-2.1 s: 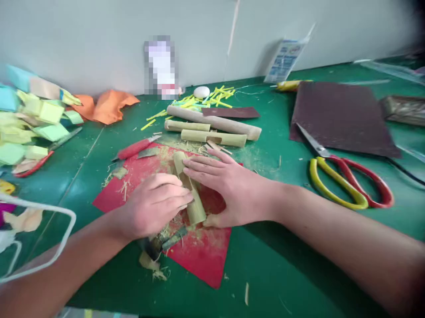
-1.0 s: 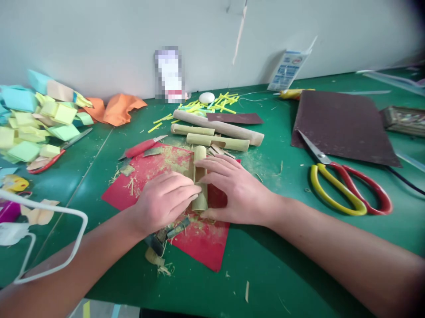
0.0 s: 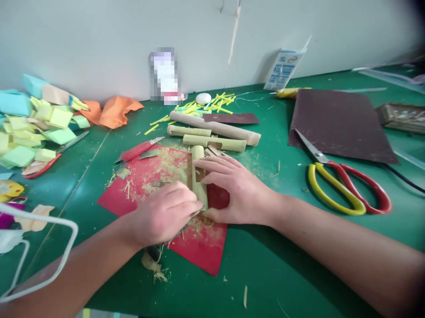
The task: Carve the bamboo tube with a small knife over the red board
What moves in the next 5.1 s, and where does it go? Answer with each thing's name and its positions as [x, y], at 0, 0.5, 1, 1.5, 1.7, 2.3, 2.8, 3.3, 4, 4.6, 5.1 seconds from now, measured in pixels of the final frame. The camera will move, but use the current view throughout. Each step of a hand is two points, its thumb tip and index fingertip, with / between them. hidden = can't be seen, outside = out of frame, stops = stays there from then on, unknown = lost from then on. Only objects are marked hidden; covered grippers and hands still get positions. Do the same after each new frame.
small knife blade: [199, 210] [197, 189] [195, 211] [194, 189] [195, 211] [196, 211] [196, 192] [197, 215] [194, 191] [195, 191] [197, 215]
left hand: [195, 201]/[205, 199] [194, 197]/[204, 194] [193, 205]/[203, 202] [191, 194]/[199, 193] [194, 202]/[200, 202] [194, 203]/[199, 204] [192, 199]/[201, 200] [194, 206]/[202, 207] [192, 196]/[200, 197] [192, 197]/[200, 198] [194, 203]/[203, 206]

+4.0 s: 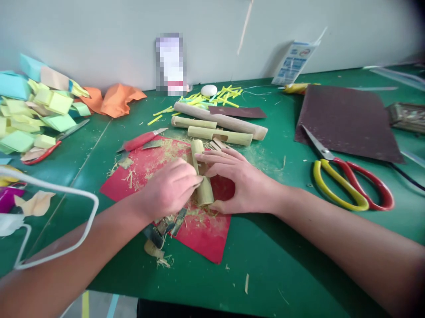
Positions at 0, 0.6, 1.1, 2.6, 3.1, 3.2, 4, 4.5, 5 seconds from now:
small knife blade: [199, 184] [199, 183] [201, 207] [199, 179] [196, 178] [193, 174] [199, 177] [193, 179] [192, 175]
left hand: [197, 188]/[204, 190] [197, 189]/[204, 191] [199, 195]/[208, 199] [197, 185]/[203, 186] [199, 176]/[203, 175] [196, 173]/[201, 173] [198, 178]/[203, 181] [198, 175]/[207, 171] [198, 172]/[203, 169]

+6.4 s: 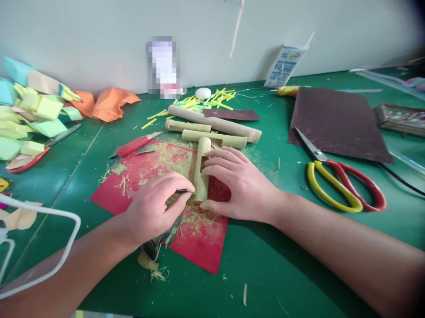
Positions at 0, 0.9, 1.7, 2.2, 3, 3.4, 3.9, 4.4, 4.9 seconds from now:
small knife blade: [184, 191] [191, 197] [195, 196] [193, 191] [195, 196] [193, 201] [194, 187] [193, 200] [194, 186]
left hand: [187, 191]/[193, 191] [193, 197]/[200, 195] [191, 199]/[201, 193] [193, 192]/[202, 190] [195, 196]/[202, 195] [194, 197]/[202, 196] [195, 194]/[200, 193] [195, 197]/[200, 197] [195, 192]/[200, 192]
right hand: [202, 206]/[201, 178] [204, 201]/[203, 177] [203, 200]/[203, 178] stops

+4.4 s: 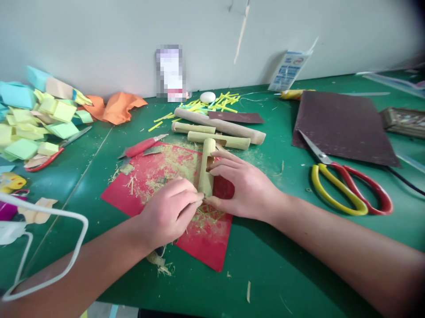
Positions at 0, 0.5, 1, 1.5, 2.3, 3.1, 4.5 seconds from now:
small knife blade: [200, 199] [201, 185] [202, 195] [198, 186] [193, 190] [193, 192] [197, 193]
left hand: [202, 195]/[206, 195] [202, 191]/[206, 191] [203, 193]/[207, 195] [197, 186]/[205, 184] [198, 189]/[205, 188] [197, 189]/[204, 186] [199, 195]/[205, 192]
right hand: [210, 196]/[210, 180] [210, 196]/[209, 180] [210, 196]/[210, 182] [209, 201]/[204, 174] [217, 196]/[215, 174] [210, 200]/[206, 173] [207, 194]/[201, 173]

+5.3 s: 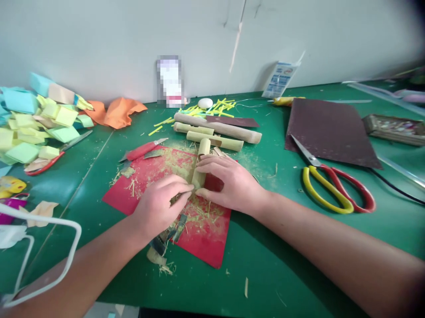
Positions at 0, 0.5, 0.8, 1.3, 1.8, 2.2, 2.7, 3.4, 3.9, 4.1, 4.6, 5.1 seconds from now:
small knife blade: [187, 192] [191, 191] [193, 187] [190, 183] [189, 186] [190, 183] [188, 180] [192, 190] [196, 194] [195, 183] [196, 185] [191, 176]
left hand: [190, 192]/[197, 188] [191, 191]/[199, 186] [192, 188]/[199, 184] [192, 186]/[199, 183] [192, 185]/[198, 183] [192, 184]/[197, 183] [192, 184]/[197, 182] [193, 193]/[200, 189] [195, 189]/[202, 187] [195, 187]/[200, 187] [194, 187]/[200, 188] [195, 178]/[200, 180]

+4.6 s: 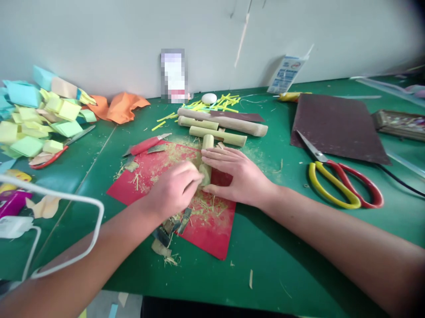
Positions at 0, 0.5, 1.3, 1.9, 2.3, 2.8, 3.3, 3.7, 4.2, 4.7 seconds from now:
notched bamboo tube: [207, 162] [205, 163] [206, 163] [205, 162] [204, 163] [204, 162] [217, 168] stops
small knife blade: [200, 179] [196, 171] [198, 184] [198, 172] [194, 178] [194, 178] [200, 191] [198, 189] [201, 181] [201, 186]
left hand: [199, 182]/[205, 182] [200, 173]/[204, 175] [199, 180]/[203, 182] [199, 177]/[202, 180] [196, 178]/[200, 180] [194, 177]/[201, 176] [199, 191]/[206, 189] [198, 189]/[205, 188] [201, 181]/[207, 183] [202, 184]/[209, 185]
right hand: [205, 188]/[198, 162] [205, 189]/[197, 161] [204, 190]/[199, 161] [203, 189]/[198, 160] [207, 191]/[193, 160] [207, 191]/[196, 166] [208, 193]/[201, 166] [210, 192]/[214, 155] stops

